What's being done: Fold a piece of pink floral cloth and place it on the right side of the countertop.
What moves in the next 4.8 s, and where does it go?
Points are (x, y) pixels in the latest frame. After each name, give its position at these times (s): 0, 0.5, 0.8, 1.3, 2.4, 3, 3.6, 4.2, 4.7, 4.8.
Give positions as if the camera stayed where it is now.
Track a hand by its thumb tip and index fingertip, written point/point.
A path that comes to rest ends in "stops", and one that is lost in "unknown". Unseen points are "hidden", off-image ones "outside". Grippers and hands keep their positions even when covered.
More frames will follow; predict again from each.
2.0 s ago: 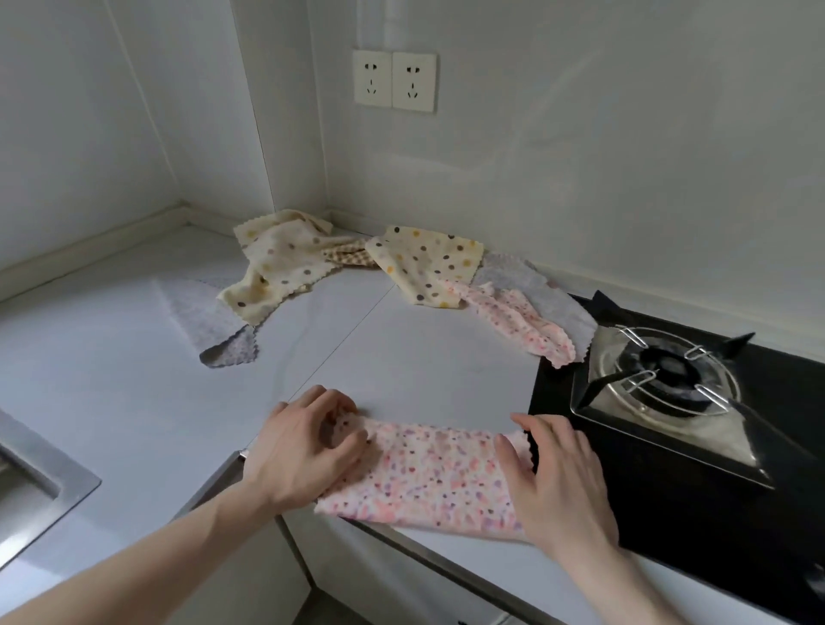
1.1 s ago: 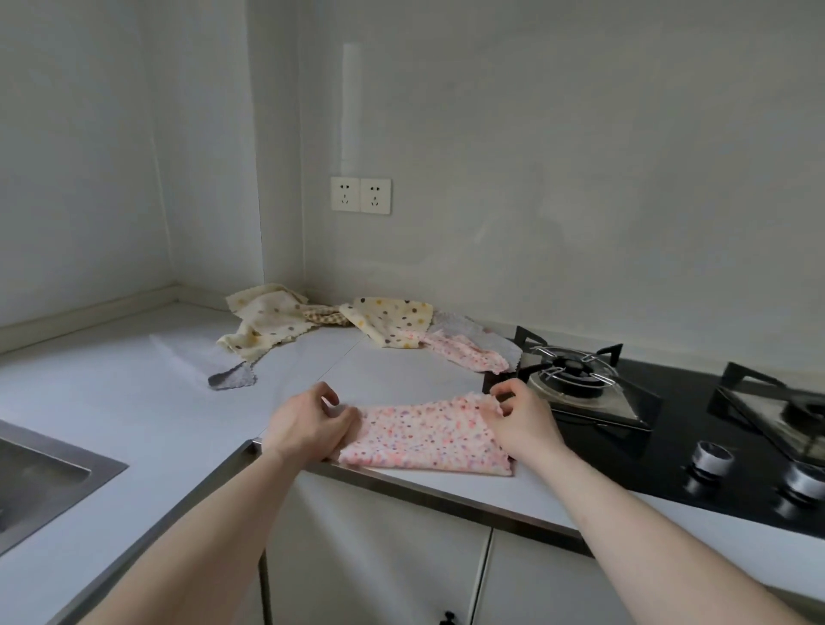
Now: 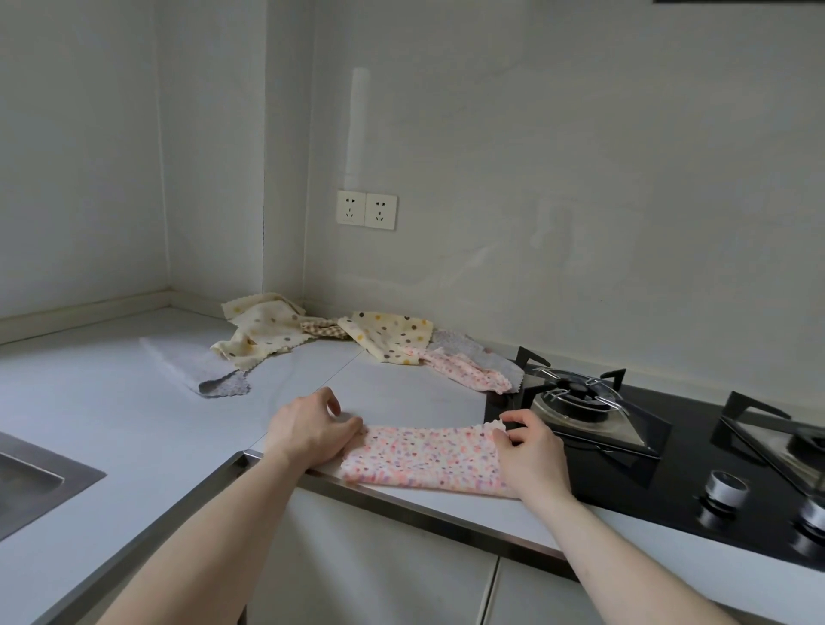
pink floral cloth: (425, 457) (437, 448) (415, 450) (399, 457) (398, 453) (406, 446) (410, 429) stops
left hand: (361, 412)/(338, 407) (364, 415)/(339, 410) (362, 414)/(341, 409) (346, 411)/(339, 410) (388, 418)/(365, 429) (386, 429)/(382, 432) (378, 419)/(386, 415) (387, 414)/(383, 427) (389, 420)/(372, 424) (382, 418)/(370, 412)
right hand: (497, 429)/(499, 420) (497, 397)/(499, 384) (447, 391)/(442, 372) (403, 409)/(397, 377) (428, 437)/(431, 403) (435, 424)/(429, 416) (450, 425)/(441, 424) (441, 419)/(444, 443) (433, 427)/(445, 437) (434, 428)/(449, 427)

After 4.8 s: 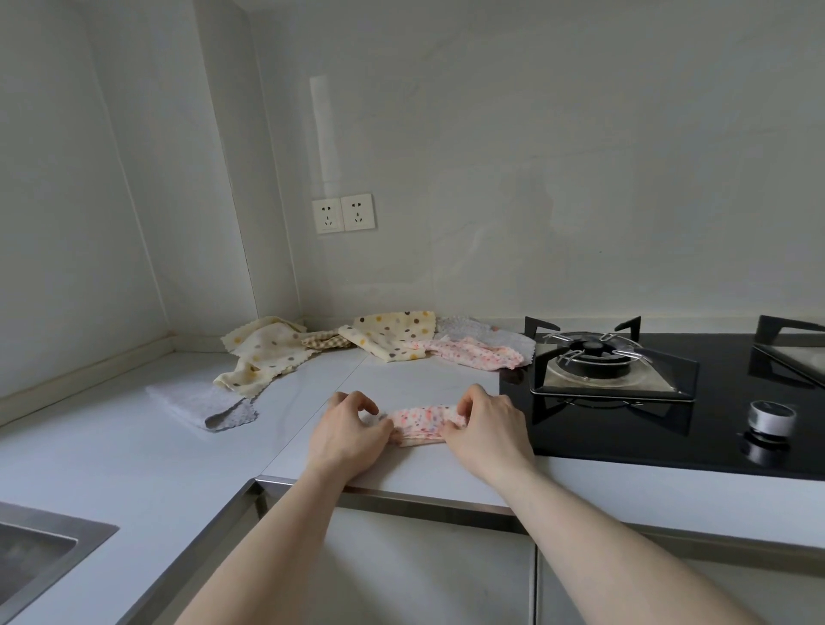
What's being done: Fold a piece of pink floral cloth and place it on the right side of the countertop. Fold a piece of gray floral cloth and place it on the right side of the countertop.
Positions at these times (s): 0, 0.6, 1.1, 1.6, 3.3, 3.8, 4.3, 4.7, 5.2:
pink floral cloth: (420, 424) (422, 422) (414, 425) (481, 344) outside outside outside outside hidden
left hand: (391, 417)/(379, 414) (399, 415)/(390, 401) (393, 423)/(387, 424) (445, 381)/(433, 381) outside outside outside outside (469, 390)/(465, 376)
right hand: (445, 416)/(460, 412) (449, 418)/(456, 408) (437, 433)/(446, 413) (521, 396)/(516, 379) outside outside outside outside (645, 282)/(615, 278)

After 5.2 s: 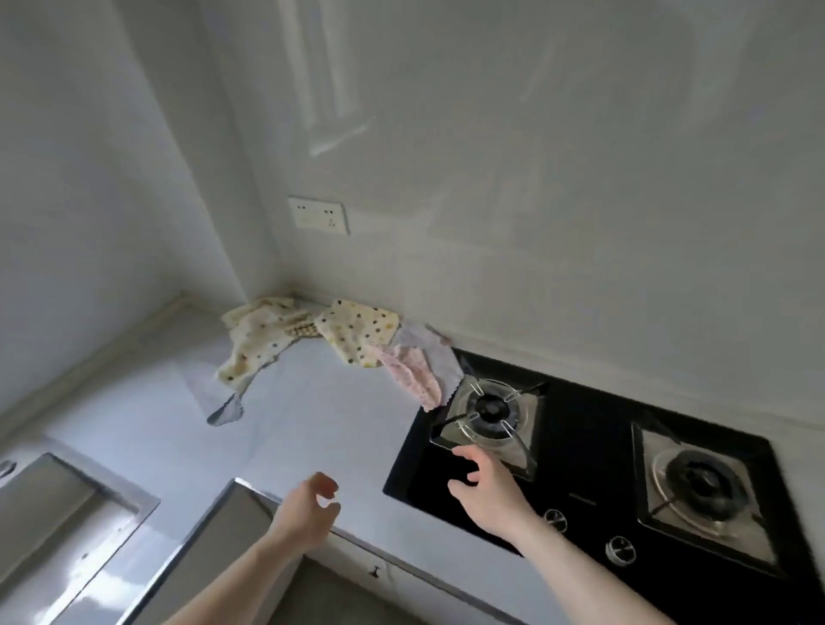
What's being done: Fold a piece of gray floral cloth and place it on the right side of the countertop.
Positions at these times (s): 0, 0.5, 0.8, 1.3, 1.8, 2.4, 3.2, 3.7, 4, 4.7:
gray floral cloth: (214, 390) (214, 390) (214, 390) (195, 382) (209, 480) (322, 528) (361, 435) (361, 454) (357, 482) (360, 476)
left hand: (338, 504)/(341, 490) (217, 488)/(217, 470) (211, 440)/(212, 419) (191, 394)/(200, 396) (191, 423)/(197, 418) (262, 490)/(269, 487) (311, 476)/(315, 471) (312, 508)/(313, 496) (300, 550)/(302, 532) (307, 483)/(311, 452)
right hand: (456, 480)/(457, 448) (364, 470)/(363, 442) (325, 456)/(327, 431) (300, 451)/(302, 426) (239, 448)/(256, 395) (359, 495)/(352, 498) (386, 488)/(388, 488) (390, 506)/(387, 508) (396, 542)/(392, 542) (403, 539)/(397, 548)

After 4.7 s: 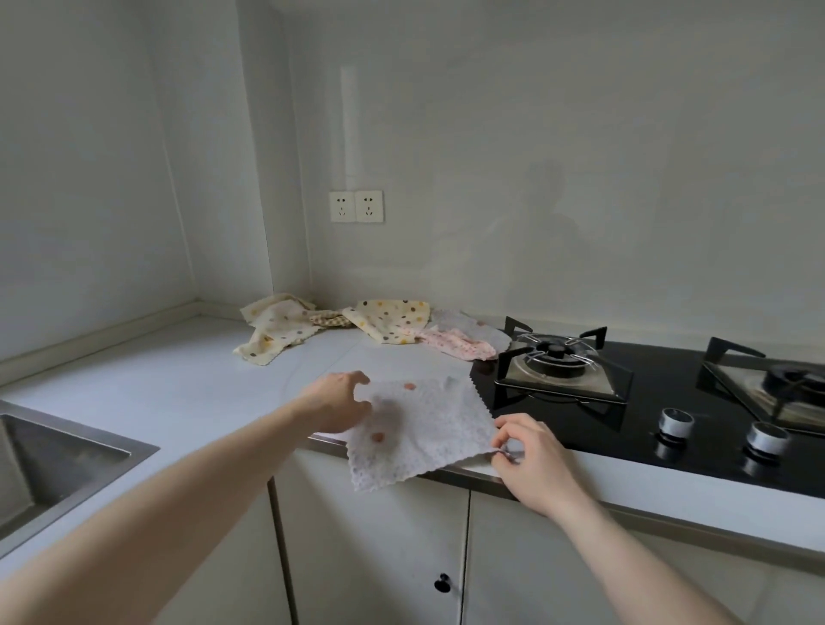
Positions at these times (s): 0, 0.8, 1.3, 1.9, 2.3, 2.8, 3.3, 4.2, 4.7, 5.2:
gray floral cloth: (419, 427) (455, 422) (446, 418) (435, 415) (435, 415) (435, 414) (437, 413) (430, 416) (392, 427) (411, 422)
left hand: (366, 403)/(366, 378) (392, 433)/(401, 433) (378, 388)/(395, 375) (385, 385)/(385, 374) (383, 398)/(381, 395) (376, 395)/(375, 392) (370, 401)/(378, 396) (377, 398)/(381, 398) (370, 387)/(377, 398) (384, 400)/(383, 400)
right hand: (498, 457)/(496, 458) (529, 451)/(528, 451) (495, 387)/(501, 375) (486, 384)/(497, 378) (486, 392)/(498, 387) (491, 398)/(497, 398) (498, 398)/(501, 382) (463, 373)/(469, 356) (389, 402)/(388, 383) (435, 390)/(444, 383)

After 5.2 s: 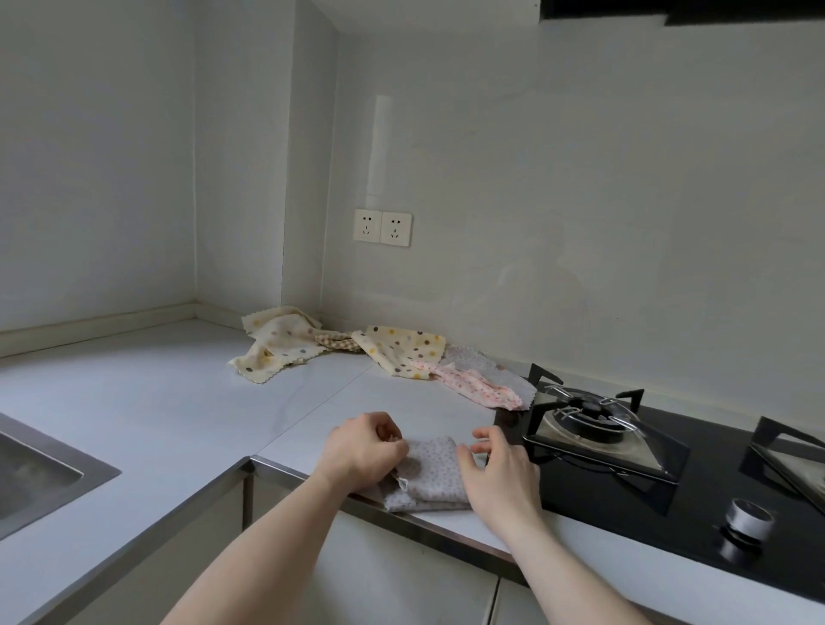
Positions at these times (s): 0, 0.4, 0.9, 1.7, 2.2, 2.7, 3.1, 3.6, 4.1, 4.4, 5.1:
gray floral cloth: (428, 474) (427, 471) (432, 470) (430, 453) (429, 453) (430, 454) (429, 454) (428, 459) (451, 468) (534, 423) outside
left hand: (402, 444)/(399, 443) (402, 442)/(403, 438) (402, 451)/(404, 449) (405, 437)/(410, 430) (408, 441)/(397, 458) (421, 441)/(399, 413) (414, 447)/(397, 443) (413, 448)/(404, 451) (433, 453)/(417, 462) (499, 405)/(488, 415) outside
right hand: (463, 440)/(472, 432) (458, 459)/(463, 428) (451, 450)/(473, 412) (462, 452)/(458, 445) (462, 449)/(466, 470) (459, 449)/(474, 430) (456, 454)/(467, 441) (457, 456)/(466, 438) (476, 477)/(478, 459) (596, 425)/(602, 441) outside

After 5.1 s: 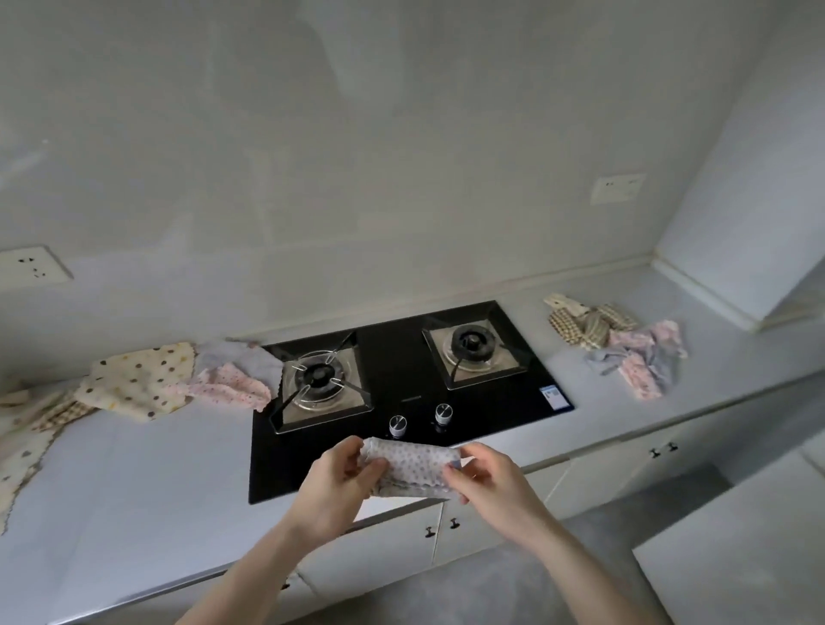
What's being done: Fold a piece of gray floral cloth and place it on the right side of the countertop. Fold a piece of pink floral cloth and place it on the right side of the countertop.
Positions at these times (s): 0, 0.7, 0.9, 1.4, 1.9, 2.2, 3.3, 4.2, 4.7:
gray floral cloth: (410, 468) (540, 383) (575, 377) (673, 347) (690, 365) (694, 357) hidden hidden hidden
left hand: (377, 465)/(365, 480) (511, 373)/(512, 369) (520, 367)/(520, 361) (553, 332)/(557, 330) (570, 339)/(571, 337) (566, 346)/(566, 343) (357, 454)/(358, 448) (142, 494)/(146, 487) (95, 510)/(105, 502)
right hand: (437, 470)/(440, 469) (567, 385)/(567, 387) (603, 383)/(605, 388) (683, 368)/(680, 368) (685, 384)/(702, 399) (693, 375)/(712, 380) (420, 394)/(409, 379) (254, 415)/(247, 401) (250, 413)/(250, 412)

